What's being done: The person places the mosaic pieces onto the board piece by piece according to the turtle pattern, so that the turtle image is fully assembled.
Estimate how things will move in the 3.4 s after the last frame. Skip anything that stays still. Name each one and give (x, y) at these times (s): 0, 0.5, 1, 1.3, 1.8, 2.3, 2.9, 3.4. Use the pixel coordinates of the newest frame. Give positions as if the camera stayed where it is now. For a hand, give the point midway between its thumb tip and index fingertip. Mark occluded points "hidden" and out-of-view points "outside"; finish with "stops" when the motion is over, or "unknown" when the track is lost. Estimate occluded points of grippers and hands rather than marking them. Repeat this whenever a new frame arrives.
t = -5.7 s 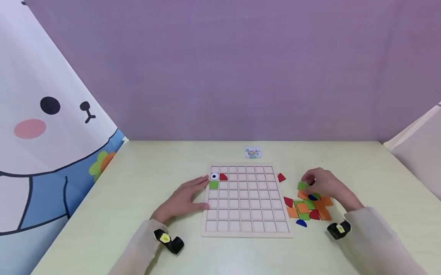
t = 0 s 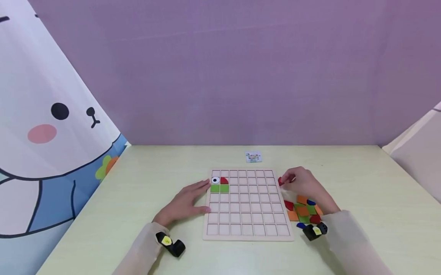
green square tile: hidden hidden (310, 189) (308, 189) (303, 189) (296, 189) (280, 181) (260, 183)
right hand: (281, 186) (299, 188) (308, 189) (307, 190) (303, 191) (296, 188) (280, 180) (260, 182)

